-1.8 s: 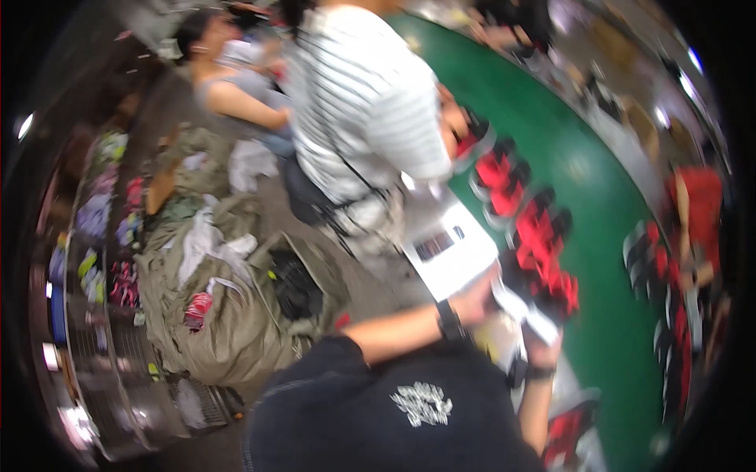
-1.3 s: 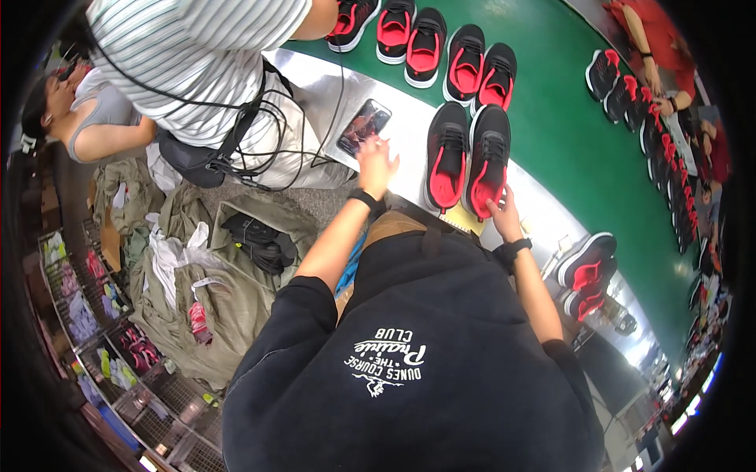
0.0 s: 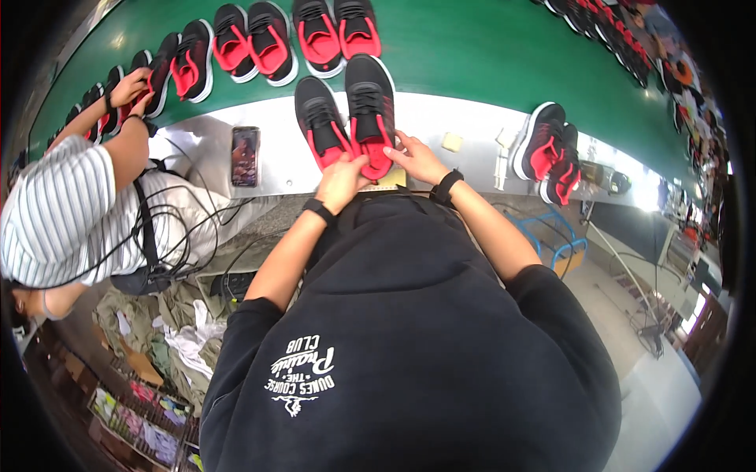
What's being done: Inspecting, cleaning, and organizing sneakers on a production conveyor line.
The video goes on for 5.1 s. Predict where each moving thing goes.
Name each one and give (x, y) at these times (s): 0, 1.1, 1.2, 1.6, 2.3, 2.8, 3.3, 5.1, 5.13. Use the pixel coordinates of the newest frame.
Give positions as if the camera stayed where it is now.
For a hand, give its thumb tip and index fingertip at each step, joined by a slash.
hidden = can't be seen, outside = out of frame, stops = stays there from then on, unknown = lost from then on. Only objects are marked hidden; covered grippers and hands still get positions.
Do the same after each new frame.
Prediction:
black and red sneaker: (321, 122) (276, 255) (280, 258) (292, 271) (296, 291) (305, 310) (281, 333) hidden hidden
black and red sneaker: (371, 114) (339, 316) (343, 295) (361, 304) (368, 300) (368, 315) (239, 341) (164, 334) (167, 336)
small yellowish cleaning eraser: (452, 142) (292, 347) (324, 299) (373, 335) (414, 265) hidden hidden hidden hidden
left hand: (370, 181)/(367, 162) (321, 335)/(305, 311) (327, 337)/(298, 319) (351, 351)/(340, 322) (356, 358)/(346, 327) (373, 356)/(357, 324) (257, 371)/(250, 334) (169, 354)/(176, 340) (171, 355)/(178, 341)
right hand: (394, 151)/(401, 131) (336, 303)/(313, 297) (356, 267)/(346, 256) (382, 306)/(370, 300) (411, 252)/(406, 240) (403, 284)/(397, 271) (274, 305)/(246, 292) (155, 345)/(152, 339) (157, 346)/(153, 341)

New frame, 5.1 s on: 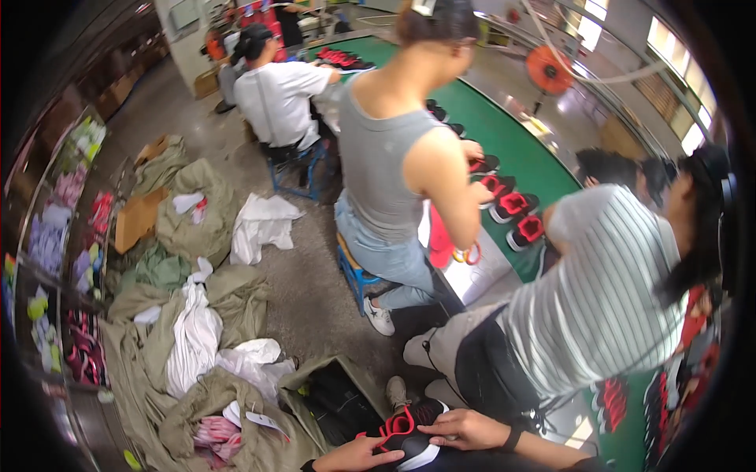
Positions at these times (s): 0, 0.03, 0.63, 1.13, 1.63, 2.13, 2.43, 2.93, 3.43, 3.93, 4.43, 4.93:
black and red sneaker: hidden hidden outside outside (604, 458) (611, 445) (577, 440) (559, 441) (595, 433) (633, 427) stops
black and red sneaker: (413, 434) (413, 439) outside outside (600, 468) (605, 459) (580, 451) (570, 454) (601, 446) (634, 442) stops
small yellowish cleaning eraser: hidden hidden outside (568, 471) (570, 469) (571, 467) (573, 467) (580, 470) hidden hidden hidden hidden
left hand: (400, 456)/(399, 444) (401, 459)/(400, 449) outside outside outside/(597, 466) outside/(599, 462) outside/(562, 469) (548, 461)/(546, 440) (577, 457)/(587, 438) (608, 451)/(630, 436) (611, 450)/(630, 422) (611, 454)/(631, 423)
right hand: (432, 445)/(419, 430) (436, 449)/(422, 435) outside outside outside/(592, 471) (571, 467)/(570, 467) (570, 468)/(575, 464) (564, 469)/(571, 460) (587, 468)/(602, 457) (616, 463)/(634, 454) stops

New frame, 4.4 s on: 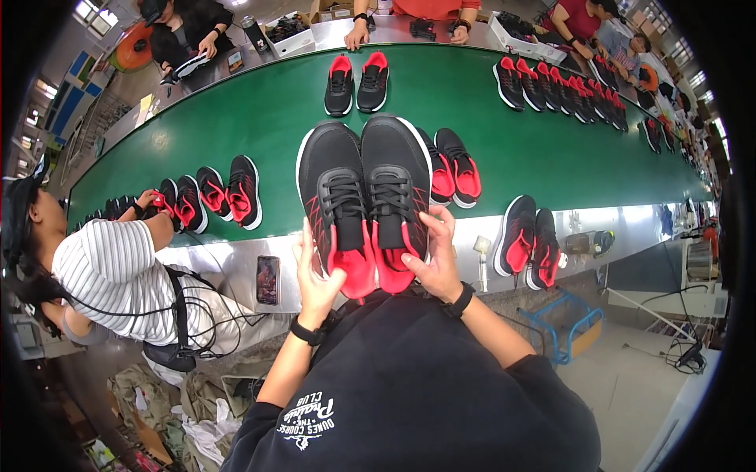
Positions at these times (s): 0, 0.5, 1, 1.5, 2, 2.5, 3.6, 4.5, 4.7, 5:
black and red sneaker: (335, 203) (334, 207) (327, 211) (323, 206) (343, 235) (345, 236) (501, 220) (535, 243) stops
black and red sneaker: (396, 198) (402, 200) (399, 197) (396, 194) (387, 228) (388, 226) (542, 224) (560, 248) stops
black and red sneaker: (435, 168) (435, 168) (435, 168) (435, 168) (435, 168) (435, 168) (435, 168) (466, 169) stops
black and red sneaker: (458, 168) (458, 168) (458, 168) (458, 168) (458, 168) (458, 168) (458, 168) (458, 168) (458, 168) (508, 116)
left hand: (337, 269)/(306, 219) (340, 275)/(302, 223) (335, 275)/(294, 225) (333, 273)/(285, 222) (319, 219)/(335, 222) (322, 223)/(333, 224) (484, 265)/(488, 217) (478, 184)/(449, 176) (478, 188)/(451, 175) (469, 186)/(449, 171)
right hand: (406, 257)/(426, 210) (416, 257)/(438, 198) (405, 253)/(435, 196) (408, 249)/(436, 184) (391, 199)/(376, 209) (391, 199)/(378, 205) (523, 256)/(555, 231) (544, 193)/(551, 173) (516, 194)/(514, 176) (513, 183)/(512, 172)

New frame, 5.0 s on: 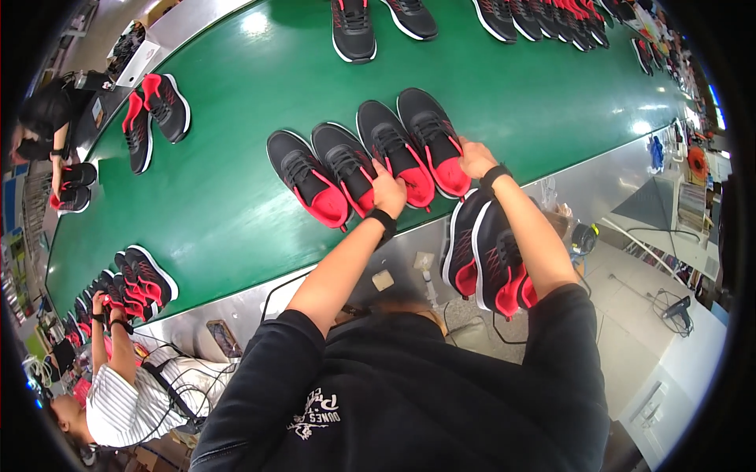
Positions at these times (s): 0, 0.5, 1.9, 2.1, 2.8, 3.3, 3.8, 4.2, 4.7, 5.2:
black and red sneaker: (393, 151) (306, 197) (214, 386) (210, 375) (273, 308) (258, 335) (230, 360) (241, 346) (242, 353) (218, 358)
black and red sneaker: (433, 142) (415, 204) (272, 400) (266, 391) (299, 302) (290, 340) (288, 352) (275, 341) (274, 345) (271, 374)
left hand: (398, 178)/(369, 158) (295, 256)/(303, 218) (257, 409)/(216, 431) (253, 403)/(212, 416) (264, 326)/(250, 311) (242, 358)/(235, 338) (210, 390)/(214, 369) (231, 367)/(241, 350) (232, 374)/(239, 358) (200, 386)/(207, 363)
right hand: (462, 158)/(460, 138) (432, 235)/(412, 222) (314, 395)/(312, 414) (311, 392)/(298, 402) (313, 304)/(313, 274) (301, 340)/(297, 300) (292, 342)/(273, 321) (292, 330)/(269, 331) (292, 334)/(269, 333) (298, 370)/(281, 341)

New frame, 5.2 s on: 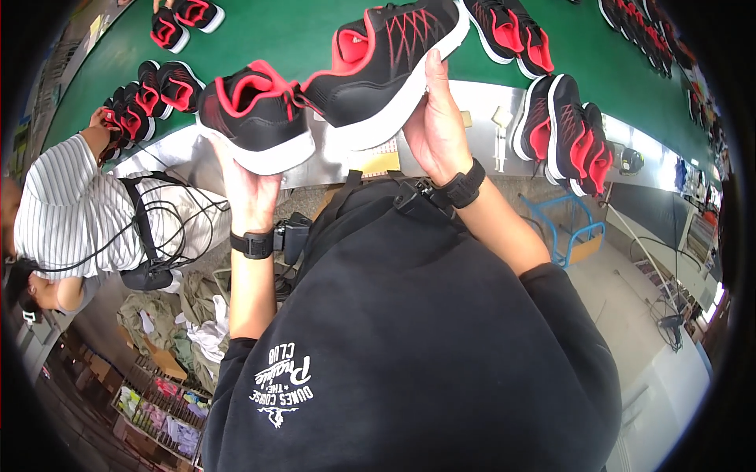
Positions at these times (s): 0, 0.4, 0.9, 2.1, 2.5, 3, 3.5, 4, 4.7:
black and red sneaker: (254, 118) (252, 108) (261, 100) (256, 66) (316, 83) (454, 116) (467, 108) (458, 104) (458, 104)
black and red sneaker: (384, 68) (401, 63) (386, 64) (389, 50) (404, 71) (487, 125) (499, 119) stops
black and red sneaker: (493, 26) (493, 26) (493, 26) (493, 26) (493, 26) (493, 26) (493, 26) (522, 30) (318, 117)
black and red sneaker: (528, 38) (528, 38) (528, 38) (528, 38) (528, 38) (528, 38) (528, 38) (554, 27) (336, 95)
left hand: (210, 134)/(240, 108) (204, 135)/(236, 100) (222, 116)/(254, 89) (225, 83)/(268, 57) (262, 86)/(309, 75) (431, 103)/(447, 113) (432, 104)/(428, 111) (400, 125)/(401, 128) (322, 145)/(304, 121)
right hand: (440, 56)/(411, 44) (452, 64)/(436, 46) (446, 50)/(400, 41) (434, 49)/(392, 42) (458, 53)/(425, 39) (499, 128)/(502, 123) (526, 90)/(531, 84) (543, 44)/(550, 41) (360, 150)/(364, 136)

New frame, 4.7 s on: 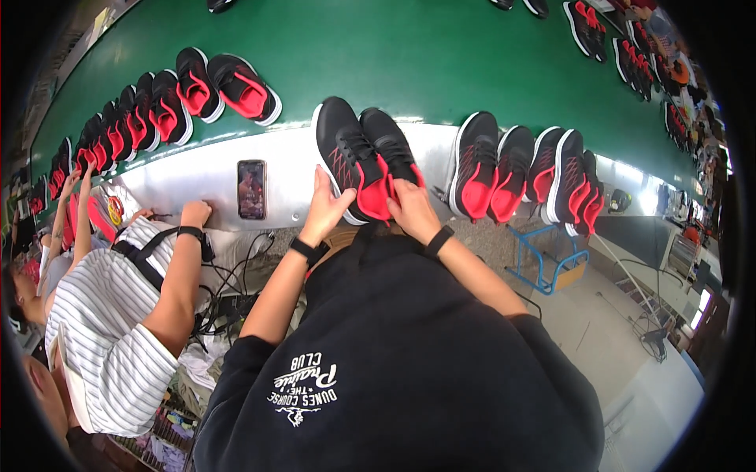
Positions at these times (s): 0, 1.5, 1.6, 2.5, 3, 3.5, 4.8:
black and red sneaker: (351, 159) (337, 121) (322, 127) (341, 162) (326, 163) (317, 153) (361, 308)
black and red sneaker: (392, 151) (451, 105) (433, 97) (379, 147) (392, 144) (379, 136) (421, 210)
left hand: (352, 188)/(333, 160) (348, 197)/(296, 159) (349, 205)/(292, 159) (326, 168)/(319, 158) (297, 165)/(315, 153) (295, 162)/(320, 149) (409, 170)/(439, 127)
right hand: (393, 198)/(396, 184) (437, 180)/(484, 123) (435, 177)/(475, 121) (389, 152)/(393, 127) (413, 125)/(394, 124) (405, 116)/(372, 121) (459, 197)/(411, 132)

